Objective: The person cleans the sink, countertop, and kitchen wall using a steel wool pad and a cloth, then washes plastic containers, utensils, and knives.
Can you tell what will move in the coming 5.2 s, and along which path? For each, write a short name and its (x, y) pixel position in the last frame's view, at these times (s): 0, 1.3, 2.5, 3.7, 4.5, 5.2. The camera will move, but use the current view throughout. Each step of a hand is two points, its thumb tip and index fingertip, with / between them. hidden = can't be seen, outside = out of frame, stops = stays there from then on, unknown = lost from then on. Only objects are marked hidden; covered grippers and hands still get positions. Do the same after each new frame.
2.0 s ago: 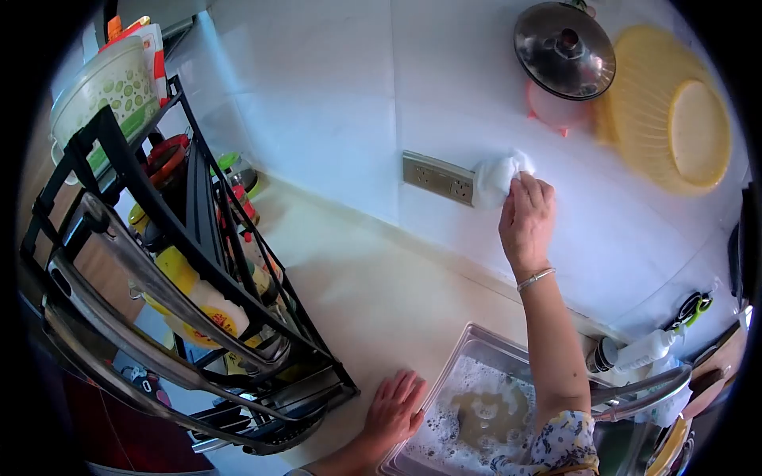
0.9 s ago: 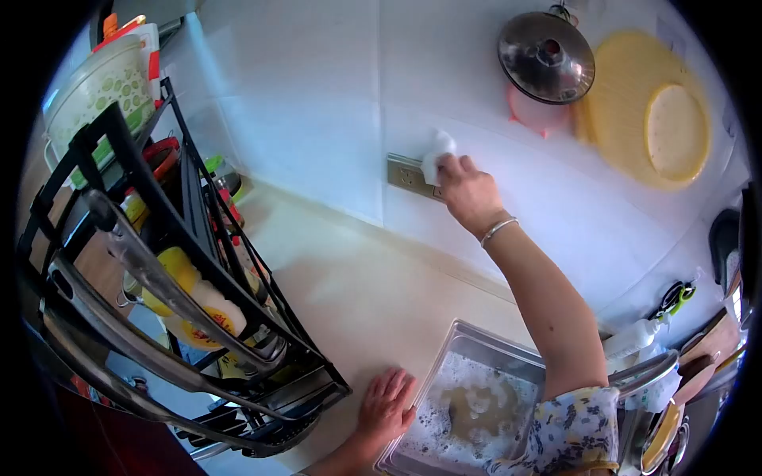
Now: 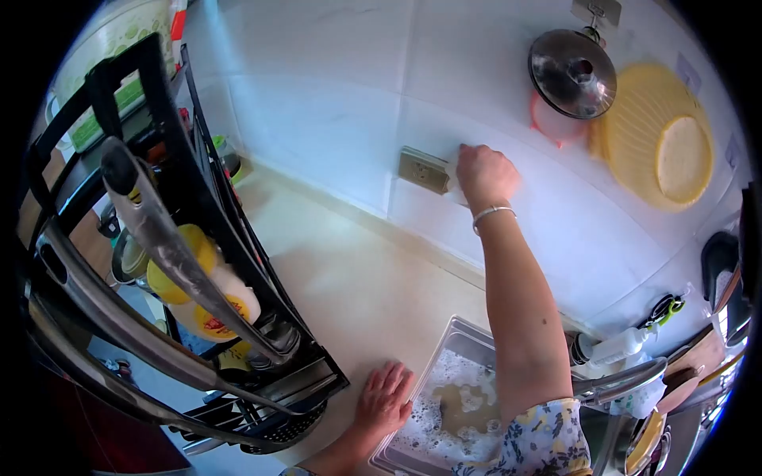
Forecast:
white cleaning cloth: (458, 181) (380, 217) (385, 244) (473, 419) (469, 413) (471, 413)
left hand: (409, 402)/(410, 374) (413, 400)/(415, 371) (439, 356)/(441, 329) (458, 408)/(452, 415) (463, 408)/(469, 413) (485, 410)/(488, 408)
right hand: (472, 149)/(476, 162) (380, 230)/(378, 226) (390, 258)/(387, 245) (475, 419)/(475, 413) (479, 399)/(472, 402) (501, 412)/(496, 397)

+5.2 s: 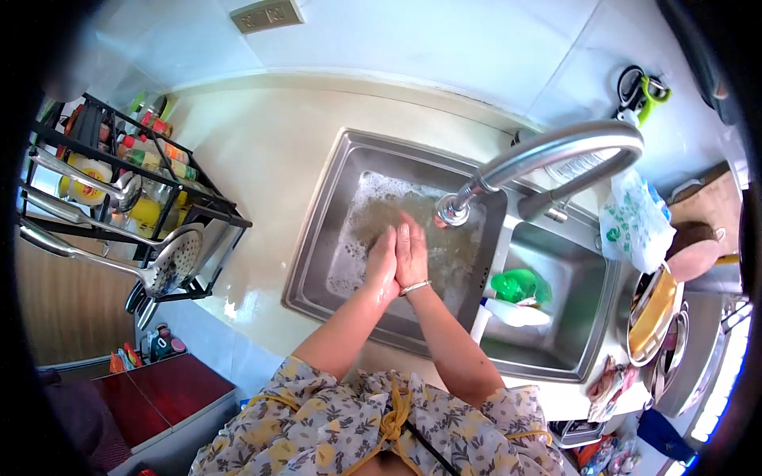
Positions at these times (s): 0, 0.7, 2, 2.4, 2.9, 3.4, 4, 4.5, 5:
white cleaning cloth: (397, 240) (373, 233) (321, 30) outside outside outside (317, 7) (332, 69) (393, 73)
left hand: (388, 228)/(401, 228) (380, 237)/(370, 210) (278, 39)/(277, 34) outside outside (321, 30)/(322, 5) (311, 37)/(310, 11) (327, 92)/(327, 72) (371, 92)/(380, 76)
right hand: (403, 228)/(404, 212) (379, 243)/(379, 234) (366, 37)/(363, 20) outside outside (351, 32)/(341, 9) (333, 45)/(330, 21) (342, 90)/(347, 71) (402, 95)/(406, 80)

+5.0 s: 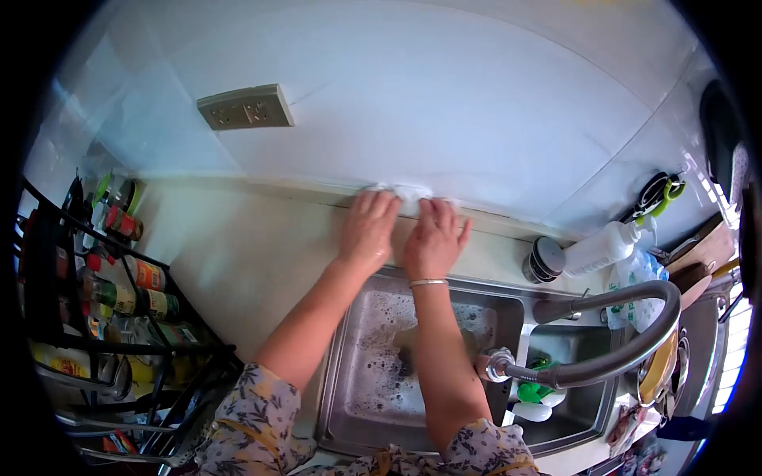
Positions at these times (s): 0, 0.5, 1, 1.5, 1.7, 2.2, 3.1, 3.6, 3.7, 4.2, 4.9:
white cleaning cloth: (410, 195) (488, 210) (449, 180) (520, 201) (483, 205) (350, 187) (352, 211) (382, 219) (323, 218) (269, 287) (441, 360)
left hand: (386, 222)/(396, 202) (469, 220)/(476, 210) (416, 207)/(436, 183) (496, 219)/(509, 200) (453, 224)/(470, 205) (336, 219)/(340, 193) (352, 238)/(351, 215) (383, 245)/(384, 223) (327, 235)/(323, 216) (284, 306)/(270, 291) (418, 392)/(427, 370)
right hand: (421, 223)/(424, 203) (492, 222)/(497, 213) (438, 211)/(450, 188) (503, 210)/(523, 204) (477, 212)/(494, 205) (350, 214)/(357, 192) (363, 239)/(362, 220) (396, 253)/(397, 234) (340, 251)/(339, 231) (298, 315)/(284, 297) (456, 376)/(456, 364)

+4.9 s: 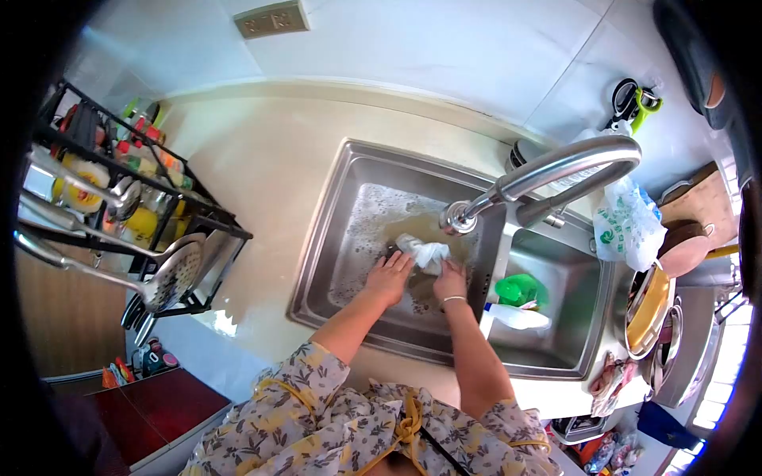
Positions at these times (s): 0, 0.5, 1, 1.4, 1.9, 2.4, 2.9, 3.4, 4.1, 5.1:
white cleaning cloth: (424, 252) (423, 247) (422, 241) (420, 245) (416, 251) (412, 258) (390, 236) (303, 156) (280, 126) (208, 111)
left hand: (398, 281)/(409, 260) (423, 244)/(420, 249) (415, 237)/(430, 242) (402, 229)/(422, 243) (399, 245)/(414, 253) (405, 250)/(406, 248) (383, 248)/(383, 224) (254, 168)/(232, 156) (289, 142)/(285, 131) (212, 109)/(203, 109)
right hand: (438, 273)/(439, 262) (407, 266)/(408, 261) (420, 235)/(428, 230) (414, 244)/(408, 241) (406, 249)/(406, 249) (423, 240)/(409, 230) (409, 225)/(408, 216) (345, 161)/(358, 145) (293, 143)/(291, 130) (271, 124)/(265, 111)

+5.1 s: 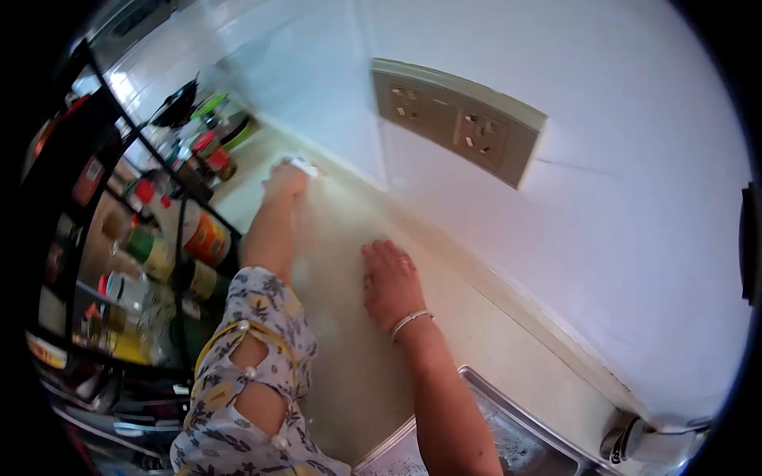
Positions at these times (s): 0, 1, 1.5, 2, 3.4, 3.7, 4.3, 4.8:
white cleaning cloth: (298, 168) (352, 324) (340, 353) (294, 465) hidden hidden hidden hidden
black metal spice rack with bottles and utensils: (107, 262) (107, 262) (107, 262) (107, 262) (150, 255) (172, 238) (230, 160) (290, 144)
left hand: (303, 171)/(293, 161) (357, 352)/(349, 317) (381, 398)/(364, 356) outside (135, 255)/(153, 249) (142, 255)/(161, 247) (160, 236)/(180, 226) (179, 230)/(198, 217)
right hand: (370, 278)/(368, 248) (337, 371)/(346, 343) (362, 361)/(363, 348) outside/(308, 467) (247, 435)/(250, 429) (251, 428)/(255, 423) (368, 375)/(374, 357) (459, 303)/(454, 293)

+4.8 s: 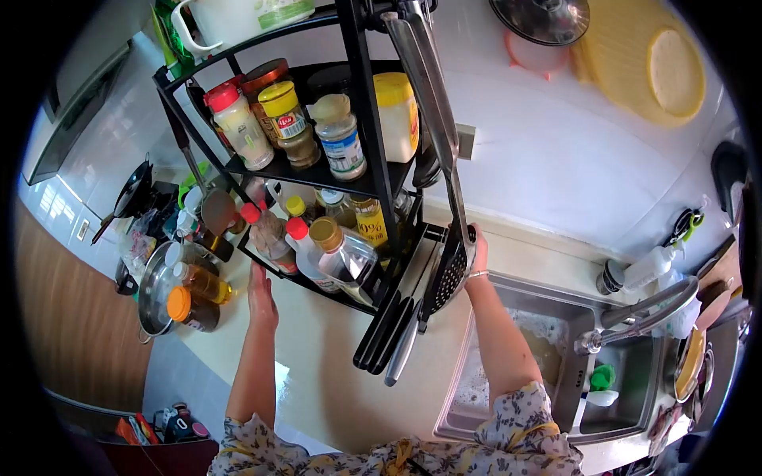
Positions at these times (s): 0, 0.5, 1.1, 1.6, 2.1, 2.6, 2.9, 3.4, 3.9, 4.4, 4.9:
white cleaning cloth: hidden hidden hidden (417, 341) (436, 354) (502, 363) (510, 370) (519, 385) hidden hidden hidden
black metal spice rack with bottles and utensils: (324, 178) (330, 169) (333, 156) (332, 155) (336, 166) stops
left hand: (255, 265)/(256, 257) (269, 253)/(265, 245) (282, 247)/(271, 250) (405, 286)/(397, 292) (359, 296)/(374, 300) (427, 378)/(429, 374) (497, 383)/(497, 377) (517, 345)/(520, 345) (536, 361)/(544, 362) (530, 375)/(522, 379) (513, 357)/(516, 363)
right hand: (462, 231)/(456, 228) (470, 207)/(459, 208) (471, 212)/(469, 212) (436, 301)/(412, 309) (435, 327)/(430, 329) (498, 365)/(502, 357) (505, 380)/(509, 372) (527, 385)/(525, 370) (541, 361)/(531, 351) (517, 378)/(519, 377) (521, 362)/(509, 365)

